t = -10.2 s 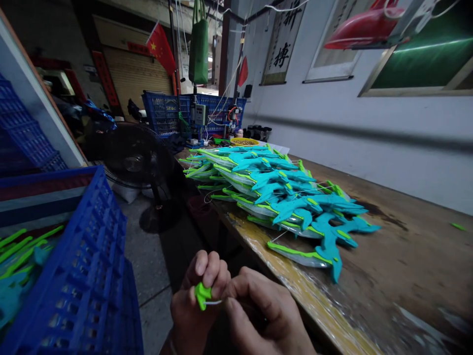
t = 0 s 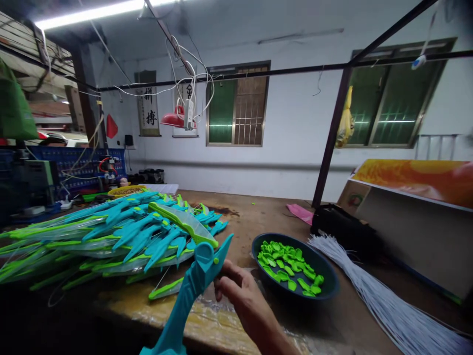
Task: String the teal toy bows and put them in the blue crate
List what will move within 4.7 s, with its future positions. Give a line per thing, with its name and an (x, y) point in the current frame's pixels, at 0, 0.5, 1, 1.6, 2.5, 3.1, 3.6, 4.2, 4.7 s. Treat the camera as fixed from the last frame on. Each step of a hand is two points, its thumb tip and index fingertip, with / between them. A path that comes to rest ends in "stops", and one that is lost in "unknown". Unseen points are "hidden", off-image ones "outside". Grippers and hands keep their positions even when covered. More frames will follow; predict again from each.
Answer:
teal and green toy bow: (169, 345) (196, 344) (194, 347) outside (191, 327) (196, 320) (199, 321) (199, 324) (193, 336)
small green plastic cap: hidden hidden hidden hidden (222, 320) (216, 326) (212, 325) (211, 330) (205, 346)
right hand: (216, 283)/(210, 280) (225, 290)/(217, 280) unknown

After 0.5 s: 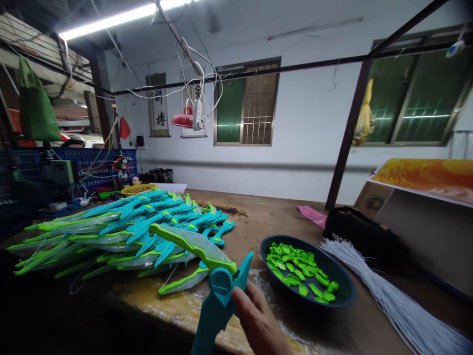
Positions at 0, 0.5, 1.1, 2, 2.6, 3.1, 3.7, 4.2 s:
teal and green toy bow: (205, 340) (204, 342) outside (200, 323) (206, 317) (209, 318) (209, 321) (203, 332)
small green plastic cap: hidden hidden hidden (231, 319) (225, 324) (221, 323) (220, 328) (214, 343)

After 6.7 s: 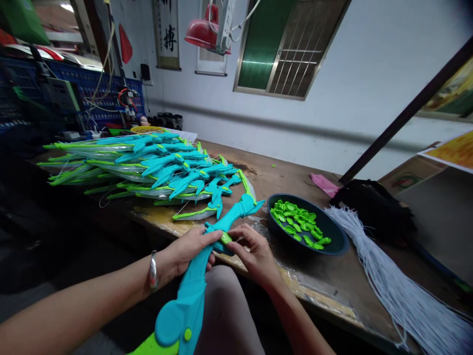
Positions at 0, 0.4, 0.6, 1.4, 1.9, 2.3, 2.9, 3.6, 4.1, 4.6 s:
teal and green toy bow: (214, 237) (214, 236) (214, 235) (204, 246) (211, 237) (213, 237) (213, 235) (202, 211) (193, 216) (189, 219)
small green plastic cap: (225, 239) (226, 238) (225, 238) (215, 251) (227, 238) (229, 237) (228, 236) (221, 223) (202, 222) (201, 223)
left hand: (226, 231)/(218, 240) (227, 232)/(219, 239) (224, 234)/(218, 238) (212, 249)/(205, 251) (214, 250)/(211, 245) (215, 247)/(212, 244) (216, 245)/(215, 243) (196, 209)/(197, 215) (192, 223)/(189, 204) (197, 230)/(193, 209)
right hand: (228, 242)/(226, 240) (227, 242)/(230, 241) (226, 243)/(228, 231) (221, 258)/(222, 239) (228, 244)/(225, 237) (231, 243)/(225, 235) (230, 243)/(222, 235) (220, 229)/(218, 216) (208, 219)/(204, 219) (207, 227)/(215, 207)

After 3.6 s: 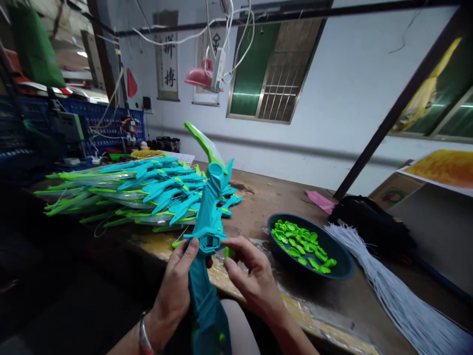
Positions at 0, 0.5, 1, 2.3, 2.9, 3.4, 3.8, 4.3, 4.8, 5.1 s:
teal and green toy bow: (207, 240) (199, 247) (196, 251) (199, 270) (205, 265) (204, 286) (209, 277) (214, 277) (204, 256) (184, 241)
small green plastic cap: (227, 252) (210, 253) (208, 255) (212, 275) (213, 267) (213, 290) (214, 282) (219, 281) (202, 259) hidden
left hand: (201, 238)/(202, 243) (199, 255)/(194, 233) (205, 262)/(198, 239) (208, 277)/(199, 265) (209, 276)/(203, 257) (210, 286)/(208, 289) (212, 278)/(211, 286) (221, 280)/(216, 287) (201, 249)/(203, 260) (184, 230)/(199, 232)
right hand: (226, 259)/(223, 245) (216, 251)/(212, 250) (214, 258)/(222, 237) (213, 283)/(214, 263) (216, 265)/(212, 260) (210, 291)/(215, 285) (213, 283)/(221, 286) (217, 286)/(221, 286) (261, 241)/(260, 242) (286, 242)/(290, 245)

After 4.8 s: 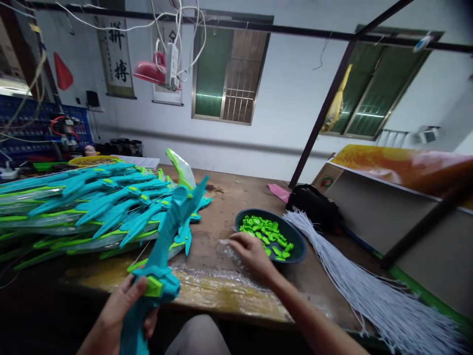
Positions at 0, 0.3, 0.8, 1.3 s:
teal and green toy bow: (155, 282) (123, 272) (130, 263) (142, 264)
left hand: (149, 276)/(157, 286) (123, 257)/(147, 254) (133, 252)/(152, 251) (142, 259)/(150, 270)
right hand: (225, 244)/(225, 244) (251, 237)/(255, 240) (240, 230)/(249, 230) (161, 271)/(163, 281)

